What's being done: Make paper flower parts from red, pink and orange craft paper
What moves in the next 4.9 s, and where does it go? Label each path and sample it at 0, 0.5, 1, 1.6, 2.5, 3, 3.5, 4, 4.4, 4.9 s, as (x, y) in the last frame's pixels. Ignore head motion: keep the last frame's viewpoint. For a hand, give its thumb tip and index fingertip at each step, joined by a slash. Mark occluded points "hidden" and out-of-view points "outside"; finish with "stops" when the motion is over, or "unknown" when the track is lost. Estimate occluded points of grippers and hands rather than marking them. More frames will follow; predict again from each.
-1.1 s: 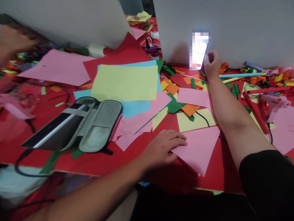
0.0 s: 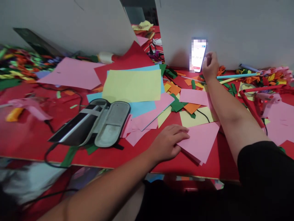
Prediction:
green utility knife: hidden (262, 156) (264, 156) (269, 147) (277, 151) stops
left hand: (178, 143)/(189, 139) (179, 142)/(190, 135) (180, 142)/(193, 137) (188, 155)/(191, 160) (178, 142)/(175, 139) (172, 143)/(168, 136) (173, 143)/(170, 136) (174, 139)/(174, 134) (178, 150)/(174, 148) (186, 142)/(181, 145)
right hand: (201, 57)/(204, 58) (231, 43)/(233, 44) (260, 157)/(254, 147) (270, 151)/(265, 144) (211, 168)/(207, 168) (207, 166)/(203, 168) (206, 166)/(204, 168) (206, 166)/(203, 166) (207, 168)/(201, 160) (206, 169)/(202, 160)

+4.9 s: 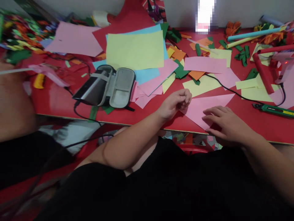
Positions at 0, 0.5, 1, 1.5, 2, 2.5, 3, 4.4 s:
folded pink paper sheet: (204, 109) (210, 118) (210, 111) (205, 104) (211, 96) (209, 103) (206, 113) (205, 109)
left hand: (189, 99)/(184, 103) (196, 132)/(203, 119) (195, 103)/(194, 106) (192, 104)/(182, 76) (195, 100)/(190, 90) (192, 106)/(192, 98) (186, 101)/(192, 101) (190, 118)/(200, 110)
right hand: (206, 128)/(203, 121) (211, 130)/(207, 131) (218, 113)/(219, 116) (222, 107)/(222, 104) (224, 103)/(222, 99) (222, 104)/(223, 101) (228, 104)/(225, 108) (214, 121)/(209, 116)

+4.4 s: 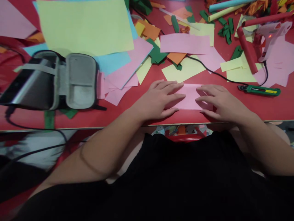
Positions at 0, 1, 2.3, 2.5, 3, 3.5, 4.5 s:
left hand: (176, 109)/(186, 99) (167, 109)/(178, 99) (168, 110)/(177, 103) (168, 110)/(178, 102) (168, 111)/(178, 102) (170, 110)/(178, 103) (164, 104)/(180, 97)

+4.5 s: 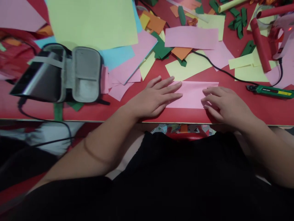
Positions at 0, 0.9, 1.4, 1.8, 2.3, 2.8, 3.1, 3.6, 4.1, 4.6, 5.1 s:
left hand: (166, 102)/(183, 95) (186, 94)/(190, 95) (185, 97)/(195, 94) (183, 96)/(196, 93) (183, 97)/(196, 93) (179, 97)/(192, 87) (173, 96)/(186, 85) (166, 99)/(174, 81) (182, 106)/(188, 88) stops
right hand: (206, 104)/(202, 105) (201, 95)/(198, 98) (199, 98)/(192, 99) (196, 100)/(190, 96) (199, 99)/(188, 95) (197, 100)/(188, 96) (198, 100)/(188, 97) (198, 99)/(188, 97) (199, 100)/(189, 97) (189, 105)/(183, 91) (203, 103)/(199, 89)

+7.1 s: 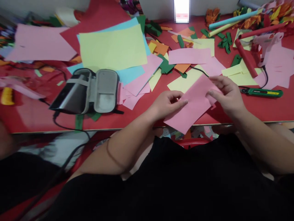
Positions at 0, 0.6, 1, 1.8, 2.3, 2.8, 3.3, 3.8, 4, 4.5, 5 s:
folded pink paper sheet: (193, 104) (203, 98) (200, 93) (199, 99) (201, 101) (202, 101) (203, 101) (197, 103) (194, 98) (190, 92) (189, 92)
left hand: (189, 101)/(186, 104) (186, 108)/(189, 84) (187, 103)/(184, 104) (191, 104)/(191, 104) (193, 108)/(193, 105) (194, 112)/(189, 116) (189, 114)/(187, 121) (194, 102)/(184, 113) (190, 99)/(184, 110) (188, 92)/(184, 102) (196, 108)/(190, 105)
right hand: (206, 90)/(205, 79) (202, 97)/(202, 93) (204, 96)/(202, 96) (202, 98)/(203, 95) (201, 94)/(207, 98) (204, 94)/(208, 98) (205, 94)/(209, 99) (197, 106)/(199, 101) (193, 111)/(195, 105) (196, 104)/(197, 104) (196, 105)/(197, 105)

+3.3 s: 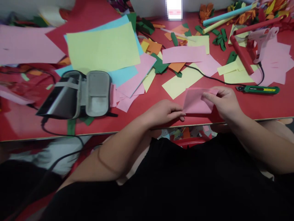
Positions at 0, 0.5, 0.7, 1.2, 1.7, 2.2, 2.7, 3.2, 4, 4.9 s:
folded pink paper sheet: (199, 101) (193, 102) (190, 98) (185, 92) (184, 92) (187, 95) (189, 93) (188, 94) (184, 90) (194, 101)
left hand: (185, 115)/(183, 121) (189, 102)/(180, 113) (186, 99)/(180, 110) (183, 92)/(179, 102) (192, 108)/(186, 105) (190, 111)/(185, 110) (186, 109)/(184, 102) (190, 110)/(185, 100) (178, 107)/(175, 105) (178, 102)/(178, 103)
right hand: (200, 93)/(204, 98) (192, 106)/(195, 101) (189, 111)/(191, 105) (192, 104)/(193, 104) (192, 105)/(193, 105) (190, 109)/(196, 109) (191, 108)/(192, 101) (186, 110)/(191, 95) (192, 105)/(192, 100) (200, 103)/(197, 104)

